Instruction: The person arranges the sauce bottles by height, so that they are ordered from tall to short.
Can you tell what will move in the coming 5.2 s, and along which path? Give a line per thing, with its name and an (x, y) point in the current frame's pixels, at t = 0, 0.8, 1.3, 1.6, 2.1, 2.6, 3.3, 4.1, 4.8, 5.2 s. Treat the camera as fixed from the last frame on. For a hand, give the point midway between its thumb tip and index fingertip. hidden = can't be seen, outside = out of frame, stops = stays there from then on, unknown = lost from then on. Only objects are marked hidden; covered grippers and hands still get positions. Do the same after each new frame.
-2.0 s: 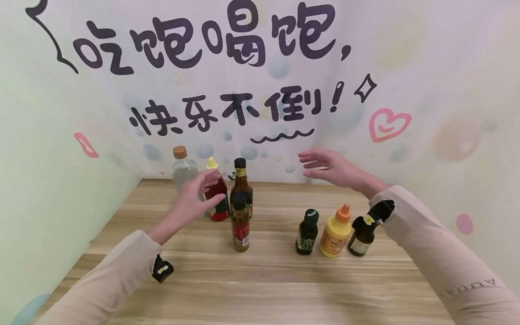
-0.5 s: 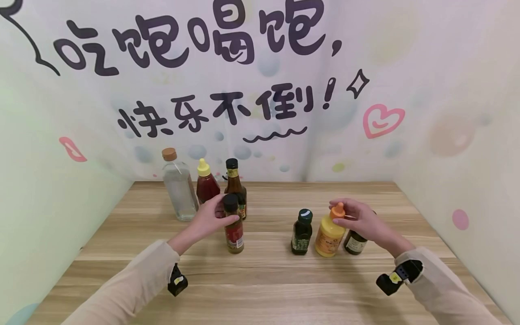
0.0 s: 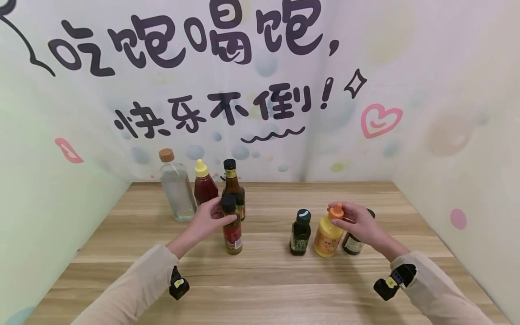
slim oil bottle with red label and black cap: (232, 226) (231, 226) (236, 224) (239, 219) (251, 216) (261, 206) (259, 197) (254, 196) stops
left hand: (233, 207) (233, 209) (239, 205) (243, 201) (256, 199) (268, 189) (265, 182) (259, 182) (259, 181) unknown

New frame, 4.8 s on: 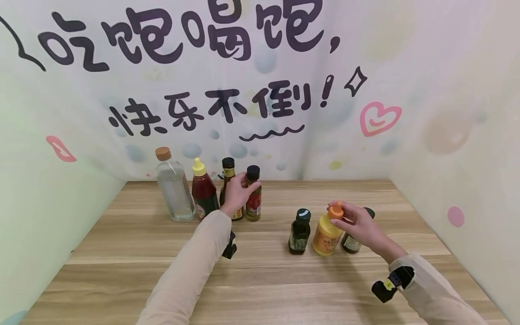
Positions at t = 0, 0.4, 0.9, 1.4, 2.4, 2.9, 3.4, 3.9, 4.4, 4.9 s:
yellow squeeze bottle with orange cap: (328, 231) (328, 232) (328, 231) (329, 224) (305, 191) (288, 190) (278, 195) stops
right hand: (328, 213) (328, 213) (327, 212) (325, 204) (302, 173) (283, 172) (273, 176) stops

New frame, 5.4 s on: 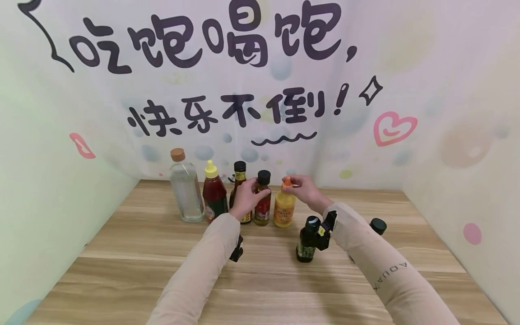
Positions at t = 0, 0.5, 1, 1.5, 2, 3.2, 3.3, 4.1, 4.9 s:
dark round bottle with white label: (376, 227) (376, 227) (376, 227) (376, 227) (376, 227) (376, 227) (376, 227) (367, 244) (367, 244)
left hand: (268, 188) (268, 188) (266, 184) (260, 187) (263, 191) (317, 218) (318, 219) (316, 228) (315, 231)
right hand: (281, 184) (283, 183) (290, 183) (307, 182) (332, 183) (370, 209) (370, 211) (367, 225) (367, 226)

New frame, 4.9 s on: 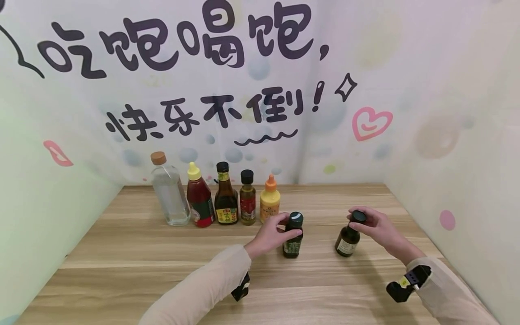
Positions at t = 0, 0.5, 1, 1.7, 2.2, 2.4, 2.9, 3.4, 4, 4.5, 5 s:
dark green square bottle: (292, 236) (293, 236) (289, 231) (292, 220) (294, 212) stops
left hand: (298, 226) (299, 225) (295, 220) (299, 209) (300, 199) (300, 197) (301, 196) (298, 195) stops

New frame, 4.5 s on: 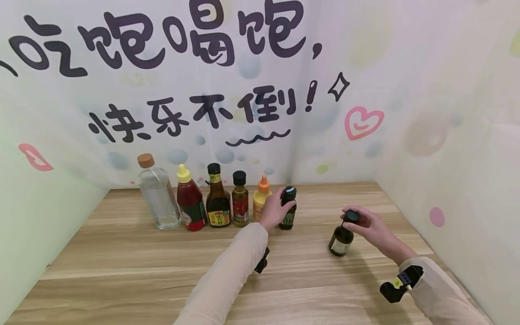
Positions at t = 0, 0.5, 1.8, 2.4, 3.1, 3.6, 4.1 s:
dark round bottle with white label: (342, 235) (342, 235) (339, 228) (330, 217) (319, 212) (312, 211) (310, 211)
right hand: (342, 218) (341, 218) (337, 209) (327, 199) (315, 195) (309, 195) (306, 194)

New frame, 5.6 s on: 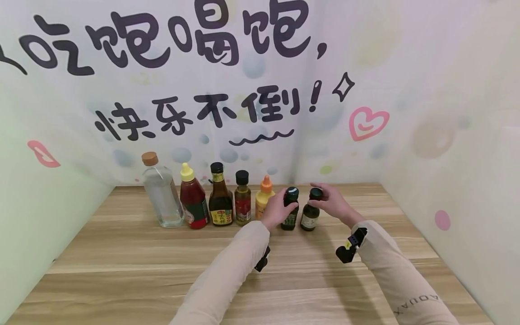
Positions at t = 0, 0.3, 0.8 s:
right hand: (309, 192) (311, 190) (322, 190)

